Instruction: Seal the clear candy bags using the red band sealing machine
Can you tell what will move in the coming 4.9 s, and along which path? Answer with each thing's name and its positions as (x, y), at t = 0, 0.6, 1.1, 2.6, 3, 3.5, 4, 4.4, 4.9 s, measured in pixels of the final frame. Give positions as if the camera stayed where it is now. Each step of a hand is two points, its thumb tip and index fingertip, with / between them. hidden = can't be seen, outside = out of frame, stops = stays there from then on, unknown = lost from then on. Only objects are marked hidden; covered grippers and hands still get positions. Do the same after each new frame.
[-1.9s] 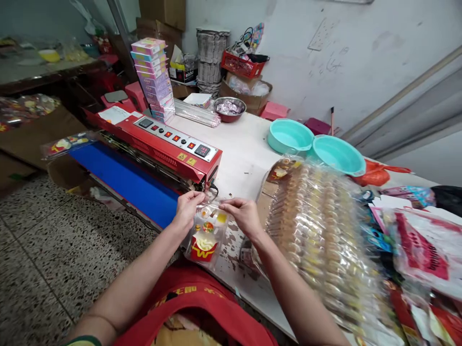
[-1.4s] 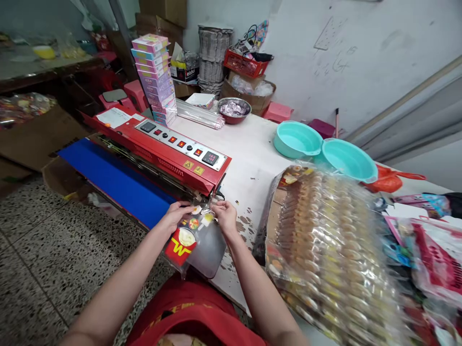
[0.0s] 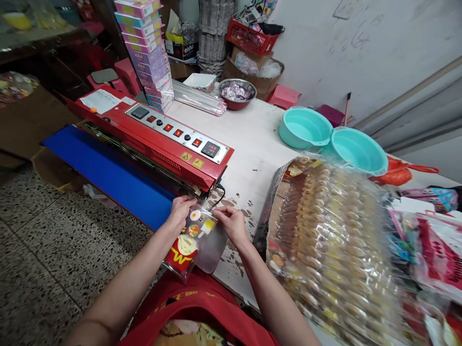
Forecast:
clear candy bag with fries design: (190, 240) (175, 218) (131, 184) hidden hidden hidden hidden hidden hidden
clear candy bag with fries design: hidden hidden (312, 166) (201, 260) (194, 250) (176, 223) (144, 197) hidden hidden
clear candy bag with fries design: hidden hidden hidden hidden hidden hidden (292, 271) (298, 278) (285, 237)
left hand: (201, 198)/(197, 199) (179, 193)/(171, 189) (165, 208)/(162, 204) (216, 208)/(212, 207) (208, 201)/(203, 202) (181, 195)/(173, 191) (268, 273)/(271, 255) (296, 258)/(293, 262) (273, 244)/(269, 225)
right hand: (213, 210)/(214, 212) (222, 188)/(225, 189) (322, 161)/(322, 157) (223, 220)/(225, 219) (217, 216)/(221, 210) (212, 197)/(215, 197) (320, 273)/(322, 257) (307, 276)/(304, 263) (340, 235)/(343, 215)

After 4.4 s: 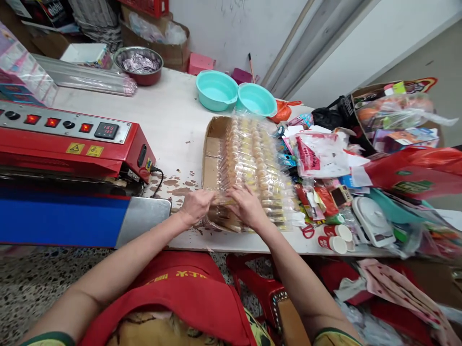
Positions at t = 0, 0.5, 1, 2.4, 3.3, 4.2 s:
clear candy bag with fries design: (222, 210) (190, 183) (145, 219) (131, 226) (121, 228) hidden
left hand: (215, 196)/(216, 201) (181, 192)/(182, 180) (133, 225)/(138, 215) (120, 231)/(126, 221) (119, 190)/(119, 192) (213, 211)/(216, 190)
right hand: (228, 205)/(224, 197) (213, 161)/(222, 147) (167, 187)/(175, 175) (147, 191)/(156, 193) (132, 185)/(145, 180) (237, 202)/(232, 193)

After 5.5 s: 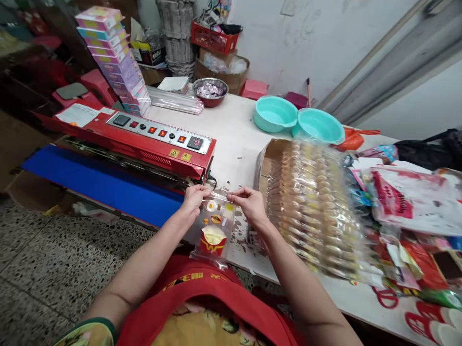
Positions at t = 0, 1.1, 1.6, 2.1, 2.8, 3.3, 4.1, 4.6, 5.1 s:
clear candy bag with fries design: (215, 229) (158, 205) (158, 205) (158, 205) hidden hidden hidden hidden hidden
clear candy bag with fries design: hidden hidden (352, 269) (264, 229) (187, 218) (144, 203) (144, 203) (144, 203) hidden
clear candy bag with fries design: hidden hidden hidden hidden hidden hidden (372, 262) (212, 230) (188, 215)
left hand: (215, 189)/(211, 190) (231, 216)/(230, 204) (313, 261)/(313, 256) (245, 188)/(239, 189) (189, 190)/(183, 190) (187, 190)/(175, 181) (316, 242)/(306, 235) (208, 192)/(203, 196) (191, 190)/(184, 189)
right hand: (227, 196)/(232, 196) (299, 270)/(311, 263) (349, 286)/(354, 285) (264, 192)/(265, 191) (201, 185)/(206, 187) (273, 255)/(277, 245) (357, 265)/(363, 271) (221, 197)/(226, 198) (203, 184)/(212, 184)

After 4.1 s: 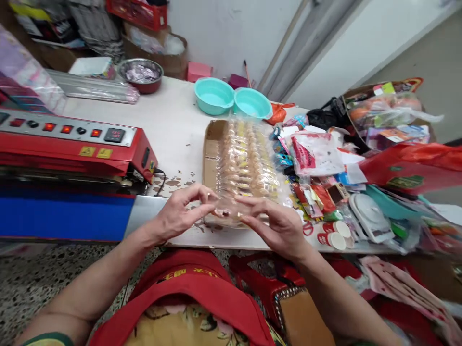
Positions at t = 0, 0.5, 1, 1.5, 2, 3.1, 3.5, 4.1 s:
clear candy bag with fries design: (226, 210) (131, 224) (116, 217) (49, 213) hidden hidden hidden hidden
clear candy bag with fries design: hidden hidden hidden hidden (243, 218) (136, 225) (117, 221) (53, 213)
left hand: (213, 206)/(208, 202) (135, 187)/(134, 191) (123, 189)/(118, 190) (115, 190)/(96, 182) (225, 228)/(230, 227) (145, 183)/(144, 190) (122, 191)/(121, 191) (118, 194)/(103, 185)
right hand: (243, 215)/(246, 218) (146, 189)/(158, 188) (135, 180)/(149, 177) (202, 213)/(203, 210) (248, 235)/(248, 232) (152, 189)/(160, 187) (136, 182)/(147, 179) (210, 227)/(213, 218)

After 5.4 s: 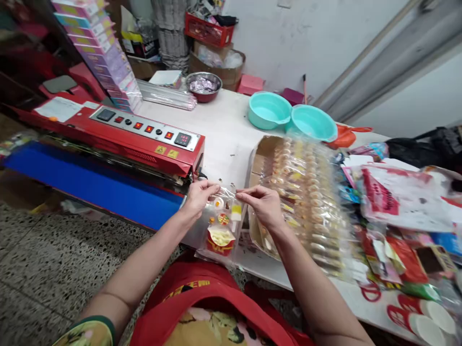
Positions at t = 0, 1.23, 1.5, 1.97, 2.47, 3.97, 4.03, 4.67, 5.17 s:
clear candy bag with fries design: (222, 226) (149, 187) hidden hidden hidden hidden hidden hidden hidden
row of stacked clear candy bags: (292, 187) (292, 187) (292, 187) (292, 187) (292, 187) hidden hidden (275, 194) (283, 190)
left hand: (223, 186)/(220, 188) (229, 220)/(236, 212) (279, 256)/(277, 255) (290, 236)/(288, 234) (288, 255)/(285, 245) unknown
right hand: (237, 194)/(240, 194) (269, 268)/(267, 270) (288, 282)/(284, 284) (306, 272)/(303, 270) (295, 256)/(288, 253) unknown

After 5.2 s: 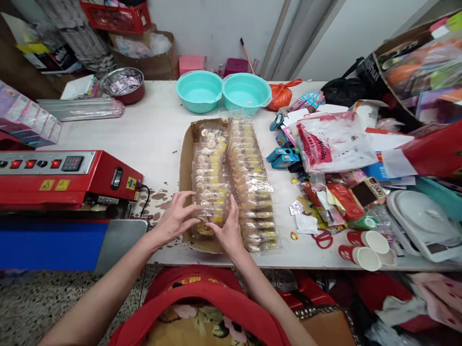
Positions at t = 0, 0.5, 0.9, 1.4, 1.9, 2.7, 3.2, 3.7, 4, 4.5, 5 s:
clear candy bag with fries design: (209, 225) (182, 257) outside (26, 281) (86, 255) (70, 267) (58, 272) (55, 260) (32, 259) outside hidden
clear candy bag with fries design: hidden hidden hidden hidden hidden hidden hidden hidden hidden (201, 220) (94, 263)
left hand: (197, 217)/(201, 207) (179, 224)/(174, 220) (79, 223)/(104, 209) (93, 248)/(84, 216) (116, 242)/(123, 239) (104, 222)/(104, 213) (96, 213)/(101, 216) (88, 218)/(90, 218) (46, 218)/(38, 224) (100, 228)/(103, 224) (84, 217)/(111, 204)
right hand: (209, 221)/(229, 196) (201, 226)/(206, 226) (119, 215)/(130, 209) (93, 213)/(111, 210) (126, 210)/(141, 211) (112, 217)/(129, 216) (101, 221)/(115, 217) (100, 207)/(120, 202) (116, 216)/(133, 201) (207, 215)/(216, 217) (102, 230)/(116, 226)

